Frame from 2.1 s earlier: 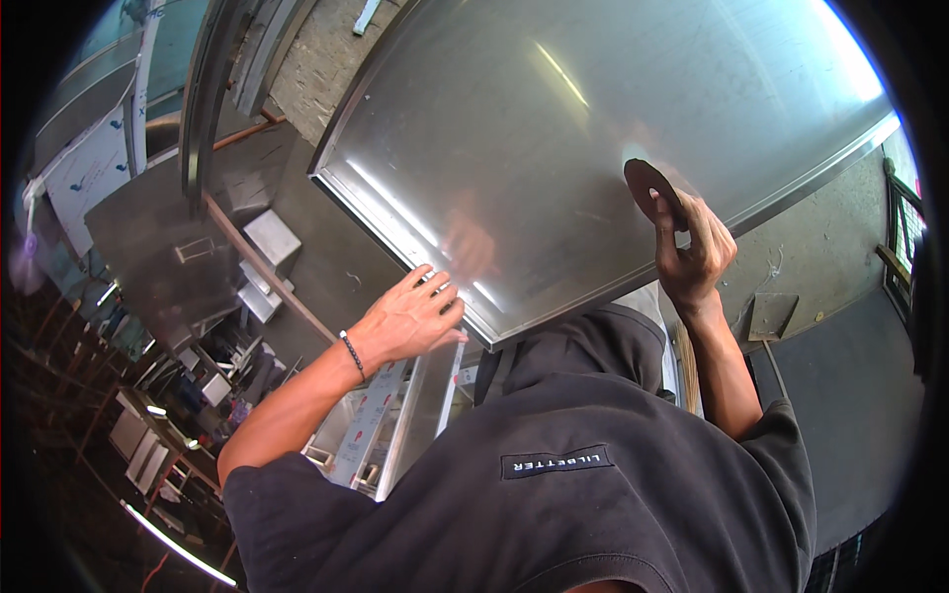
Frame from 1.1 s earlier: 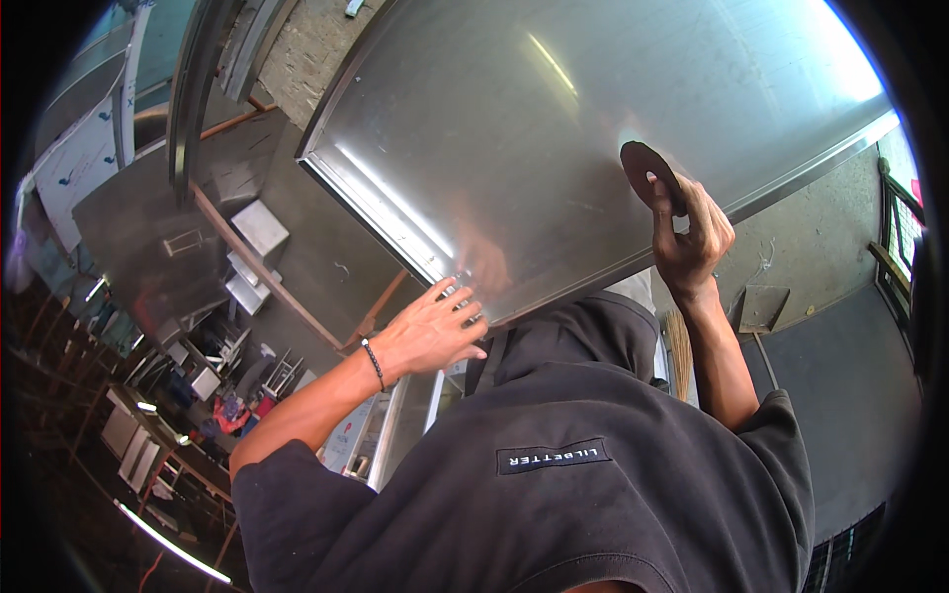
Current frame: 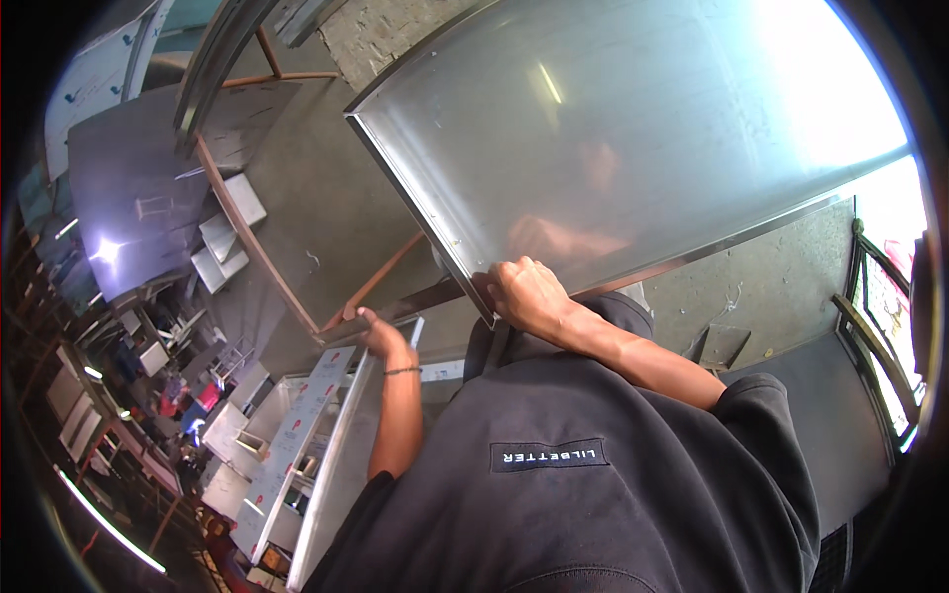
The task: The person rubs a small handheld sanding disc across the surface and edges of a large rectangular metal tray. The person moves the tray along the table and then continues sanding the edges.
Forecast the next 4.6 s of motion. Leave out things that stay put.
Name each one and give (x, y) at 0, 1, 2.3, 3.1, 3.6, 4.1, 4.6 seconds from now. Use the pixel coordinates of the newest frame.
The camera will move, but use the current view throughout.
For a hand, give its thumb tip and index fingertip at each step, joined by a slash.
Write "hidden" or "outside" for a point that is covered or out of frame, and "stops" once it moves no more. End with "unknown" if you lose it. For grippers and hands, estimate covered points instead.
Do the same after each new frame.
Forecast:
dark round sanding disc: (486, 288) (435, 250) (461, 239) (418, 170) (397, 129) (377, 123) (390, 160)
left hand: (362, 303)/(370, 315) (378, 288)/(400, 315) (391, 287)/(406, 321) (393, 289)/(407, 322) (395, 284)/(406, 316) (399, 289)/(389, 307) (405, 285)/(393, 298)
right hand: (493, 288)/(504, 288) (451, 250)/(453, 240) (450, 222)/(467, 227) (405, 160)/(416, 162) (393, 135)/(404, 133) (385, 145)/(388, 146) (399, 165)/(399, 161)

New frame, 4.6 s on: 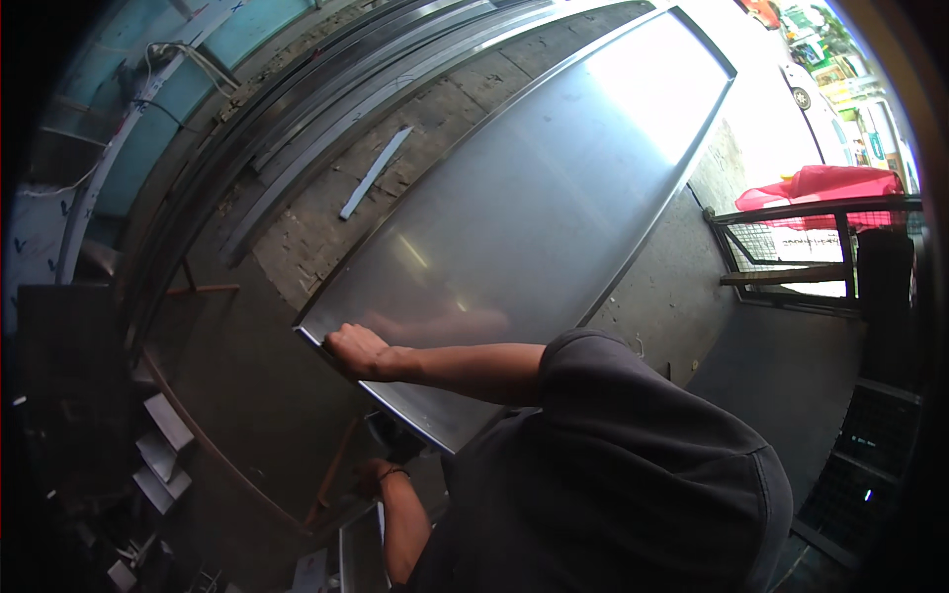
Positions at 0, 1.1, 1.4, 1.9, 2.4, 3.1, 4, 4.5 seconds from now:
dark round sanding disc: (332, 353) (347, 336) (366, 365) (349, 344) (317, 327) (351, 359) (359, 354) (357, 351)
left hand: (361, 462)/(354, 476) (357, 460)/(377, 485) (365, 456)/(377, 487) (360, 461)/(377, 486) (357, 456)/(364, 486) (355, 456)/(361, 486) (358, 462)/(376, 487) (355, 461)/(376, 485)
right hand: (341, 355)/(339, 352) (340, 335)/(346, 335) (356, 360)/(362, 359) (339, 336)/(347, 338) (322, 332)/(326, 331) (352, 357)/(350, 358) (352, 350)/(354, 346) (350, 350)/(356, 348)

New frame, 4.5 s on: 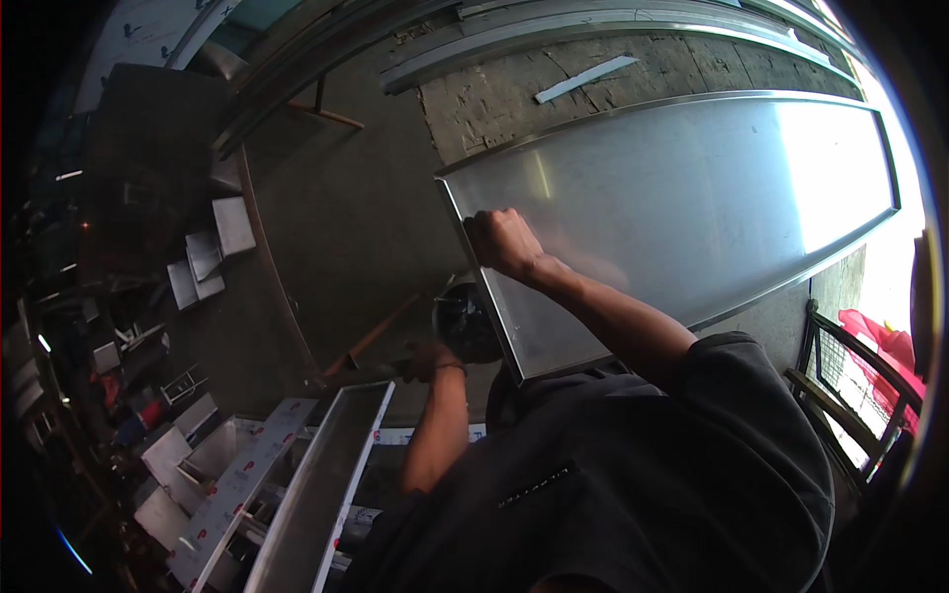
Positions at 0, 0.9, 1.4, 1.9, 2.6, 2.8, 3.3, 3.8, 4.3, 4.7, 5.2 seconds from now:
dark round sanding disc: (474, 237) (476, 253) (480, 267) (514, 346) (671, 279) (695, 284) (717, 298) (724, 302) (723, 307) (727, 305) (744, 301)
left hand: (406, 342)/(412, 375) (417, 343)/(404, 360) (405, 345)/(406, 378) (402, 346)/(406, 378) (516, 386)/(509, 357) (511, 379)/(507, 350) (483, 323)/(481, 293) (476, 300)/(468, 265) (454, 260)/(455, 233) (447, 238)/(439, 202) (569, 361)/(552, 343)
right hand: (469, 233)/(474, 234) (477, 252)/(482, 248) (486, 273)/(491, 267) (518, 346)/(522, 340) (678, 277)/(678, 274) (703, 283)/(704, 278) (723, 298)/(725, 295) (730, 302)/(731, 299) (729, 307)/(730, 305) (734, 305)/(735, 302) (752, 300)/(750, 296)

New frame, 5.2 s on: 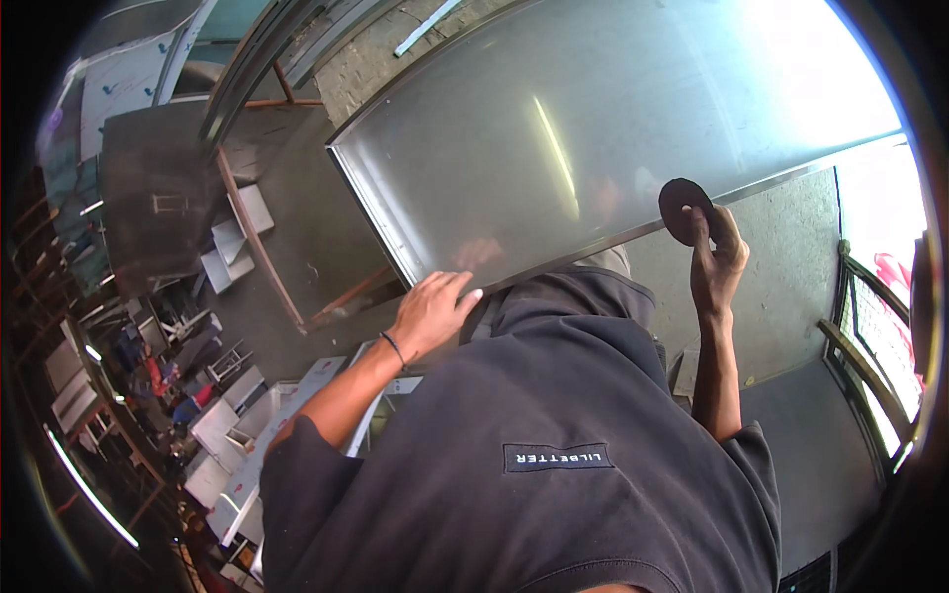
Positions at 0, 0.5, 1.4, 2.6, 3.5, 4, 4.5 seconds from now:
dark round sanding disc: (687, 212) (690, 203) (683, 219) (787, 140) (804, 285) (719, 365) (745, 372)
large rectangular metal tray: (660, 104) (660, 104) (660, 104) (731, 62) (734, 51) (768, 37) (779, 28)
left hand: (477, 292)/(466, 275) (506, 278)/(488, 265) (493, 273)/(476, 273) (713, 205)/(684, 196) (693, 208)/(661, 195) (766, 162)/(733, 156) (832, 142)/(801, 123)
right hand: (696, 210)/(695, 206) (699, 201)/(697, 195) (694, 218)/(695, 211) (790, 142)/(796, 148) (808, 283)/(809, 285) (721, 363)/(721, 366) (751, 370)/(750, 370)

